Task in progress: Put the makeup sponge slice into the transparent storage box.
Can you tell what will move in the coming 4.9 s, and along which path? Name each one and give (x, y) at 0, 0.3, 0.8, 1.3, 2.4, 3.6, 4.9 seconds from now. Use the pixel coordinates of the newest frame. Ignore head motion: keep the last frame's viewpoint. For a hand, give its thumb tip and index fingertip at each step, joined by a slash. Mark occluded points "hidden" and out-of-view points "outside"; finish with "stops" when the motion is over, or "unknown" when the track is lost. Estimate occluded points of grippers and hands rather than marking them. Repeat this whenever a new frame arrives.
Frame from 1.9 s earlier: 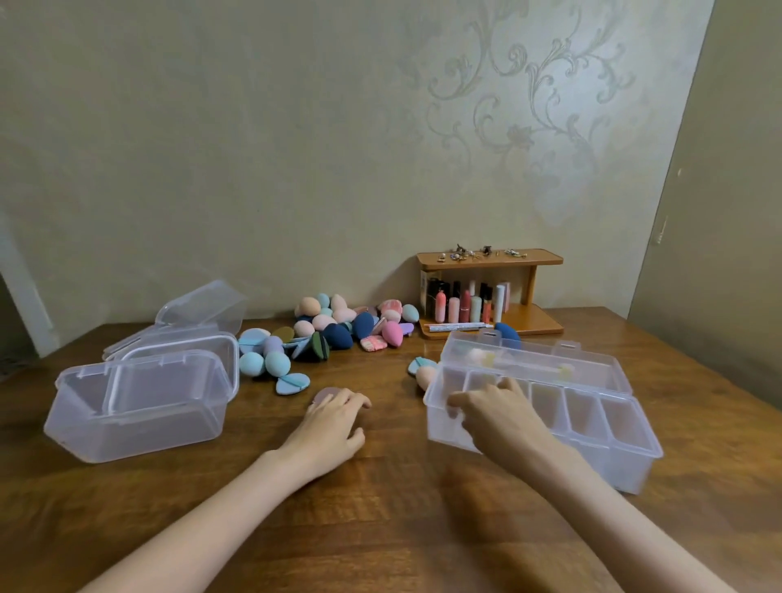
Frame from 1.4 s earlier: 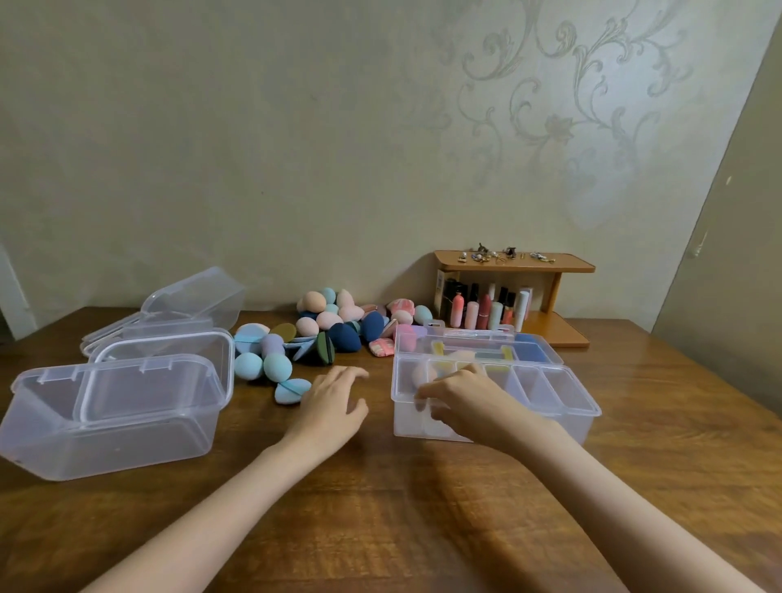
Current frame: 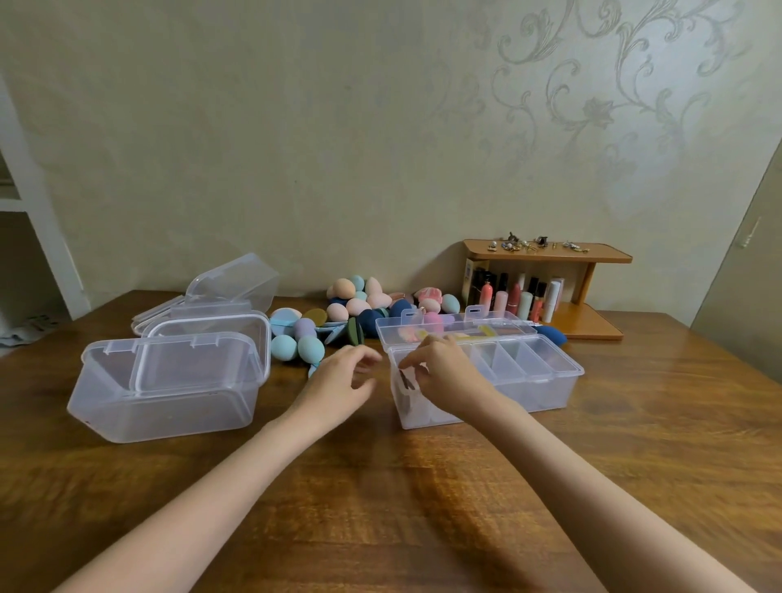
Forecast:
clear divided storage box: (483, 373) (482, 375) (482, 375) (482, 375) (480, 374) (457, 385) (465, 386)
round mauve sponge slice: (404, 379) (406, 380) (406, 380) (406, 380) (406, 380) (375, 395) (384, 390)
light blue sponge slice: (314, 370) (330, 372) (376, 349) (432, 352) (422, 376) (383, 396) (392, 389)
dark green sponge slice: (354, 331) (354, 331) (354, 331) (354, 331) (354, 331) (395, 352) (397, 389)
left hand: (373, 373)/(382, 349) (326, 381)/(328, 360) (361, 332)/(364, 331) (386, 371)/(415, 362) (390, 390)/(414, 361) (368, 387)/(389, 384) (387, 370)/(399, 374)
right hand: (415, 361)/(398, 359) (419, 347)/(396, 343) (390, 348)/(382, 317) (435, 343)/(440, 323) (434, 340)/(410, 353) (392, 333)/(386, 329) (392, 382)/(388, 374)

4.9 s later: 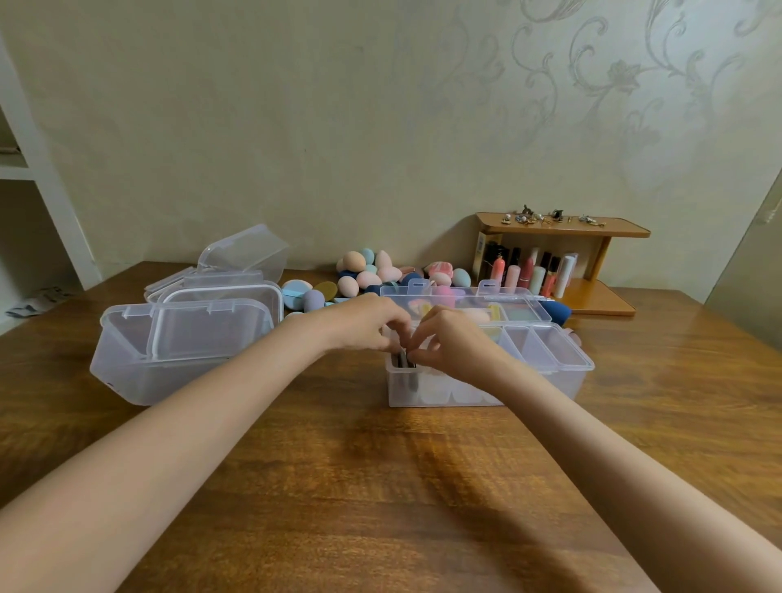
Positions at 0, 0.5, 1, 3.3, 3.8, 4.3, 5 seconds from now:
clear divided storage box: (484, 355) (484, 355) (484, 355) (448, 365) (442, 362) (446, 356) (444, 342)
light blue sponge slice: hidden (353, 316) (353, 316) (353, 316) (355, 255) (411, 333) hidden
left hand: (401, 340)/(412, 343) (373, 333)/(382, 315) (351, 348)/(358, 334) (388, 353)/(403, 353) (386, 350)/(402, 350) (399, 353)/(408, 350) (432, 330)/(434, 326)
right hand: (406, 351)/(402, 344) (386, 275)/(372, 282) (345, 310)/(339, 304) (345, 311)/(355, 288) (372, 251)/(365, 249) (409, 314)/(403, 306) (533, 274)/(531, 278)

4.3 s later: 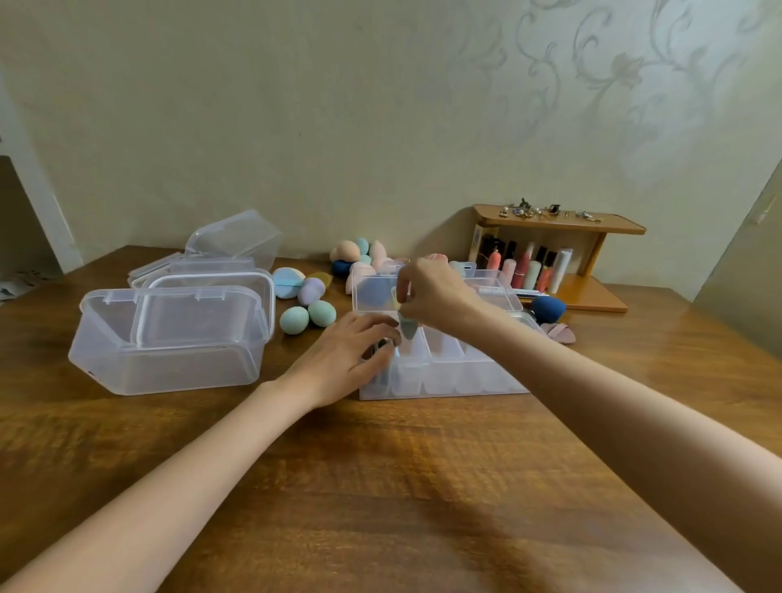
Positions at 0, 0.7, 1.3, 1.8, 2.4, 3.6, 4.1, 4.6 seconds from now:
clear divided storage box: (442, 348) (441, 335) (447, 339) (450, 339) (449, 336) (420, 337) (423, 337) (422, 330)
dusty pink sponge slice: (558, 333) (558, 333) (550, 321) (436, 319) (425, 326) stops
light blue sponge slice: hidden hidden hidden hidden hidden (431, 302) (424, 320) (418, 335)
round green sponge slice: hidden (528, 312) (528, 312) (528, 312) (528, 312) (528, 312) (528, 312) (511, 290)
left hand: (396, 345)/(403, 342) (429, 322)/(431, 318) (433, 316)/(447, 315) (389, 327)/(412, 330) (412, 297)/(428, 302) (393, 315)/(406, 298) (394, 308)/(419, 298) (402, 314)/(420, 331)
right hand: (405, 305)/(400, 297) (531, 268)/(529, 272) (548, 307)/(545, 301) (421, 306)/(424, 292) (466, 275)/(452, 272) (435, 294)/(433, 281) (428, 300)/(415, 306) (500, 317)/(495, 315)

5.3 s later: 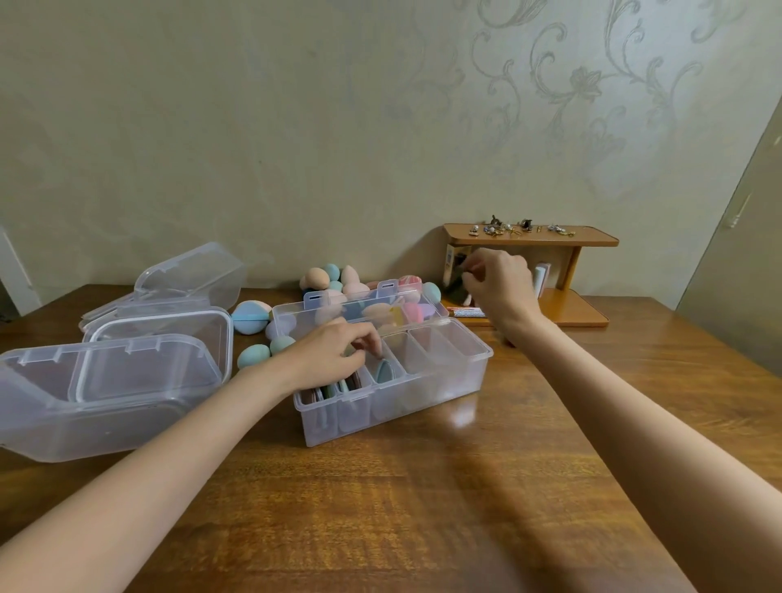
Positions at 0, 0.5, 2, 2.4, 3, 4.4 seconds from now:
clear divided storage box: (385, 367) (386, 372) (350, 360) (353, 369) (352, 369) (337, 370)
round green sponge slice: (456, 289) (384, 364) (338, 366) hidden hidden (321, 365)
lavender sponge slice: hidden hidden (427, 279) (335, 330) hidden (313, 355)
pink marbled sponge slice: hidden hidden (402, 283) (402, 283) (402, 283) (404, 259)
left hand: (362, 351)/(384, 354) (361, 354)/(373, 355) (358, 350)/(341, 360) (351, 364)/(344, 363) (344, 362)/(341, 357) (361, 341)/(366, 338)
right hand: (464, 270)/(460, 266) (383, 342)/(383, 335) (437, 268)/(435, 271) (344, 329)/(340, 319) (343, 355)/(341, 349) (403, 258)/(400, 253)

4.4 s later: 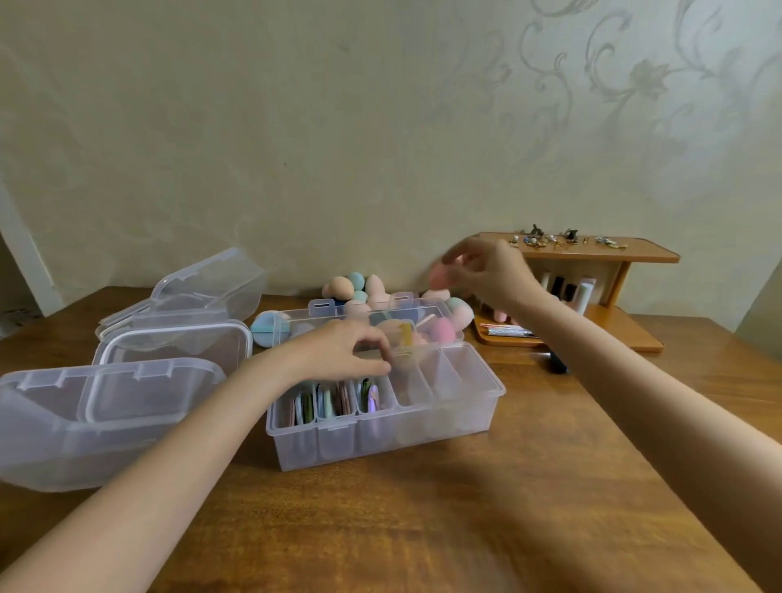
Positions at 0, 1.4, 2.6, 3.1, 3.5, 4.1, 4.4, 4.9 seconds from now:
clear divided storage box: (379, 391) (379, 391) (379, 391) (379, 391) (341, 406) stops
pink marbled sponge slice: (441, 275) (379, 403) hidden (379, 402) (363, 403) hidden hidden hidden
pink marbled sponge slice: hidden hidden (416, 344) (416, 344) (416, 344) (373, 372) (374, 381) (375, 392)
left hand: (392, 368)/(397, 363) (377, 359)/(389, 354) (368, 389)/(383, 379) (374, 385)/(388, 394) (357, 386)/(369, 393) (359, 401)/(373, 394) (350, 399)/(356, 393) (356, 375)/(373, 367)
right hand: (440, 274)/(437, 268) (455, 304)/(440, 309) (378, 383)/(373, 377) (462, 327)/(459, 328) (425, 334)/(429, 324) (362, 357)/(373, 351) (360, 381)/(363, 366) (376, 364)/(371, 356)

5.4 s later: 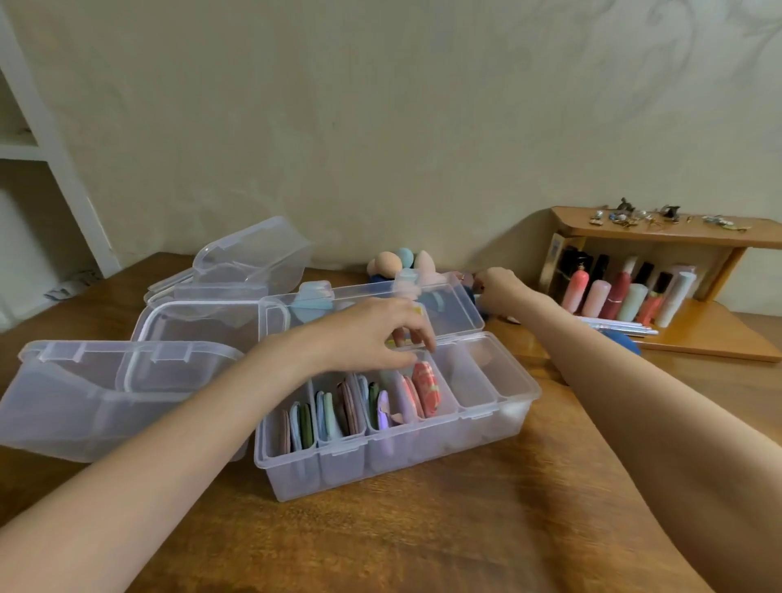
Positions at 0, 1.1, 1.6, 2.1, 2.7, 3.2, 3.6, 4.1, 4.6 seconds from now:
gray-blue sponge slice: hidden (442, 366) (397, 378) (388, 386) (389, 391) (393, 390) (393, 394) (391, 399) (390, 403)
left hand: (423, 354)/(441, 347) (424, 364)/(426, 353) (389, 416)/(385, 386) (390, 391)/(370, 382) (379, 389)/(385, 374) (385, 395)/(392, 391) (384, 384)/(384, 379) (363, 373)/(364, 374) (423, 311)/(431, 312)
right hand: (481, 299)/(480, 290) (435, 359)/(443, 330) (373, 388)/(381, 353) (386, 379)/(384, 362) (396, 389)/(388, 373) (397, 391)/(390, 373) (397, 397)/(387, 376) (388, 390)/(380, 372) (487, 280)/(476, 278)

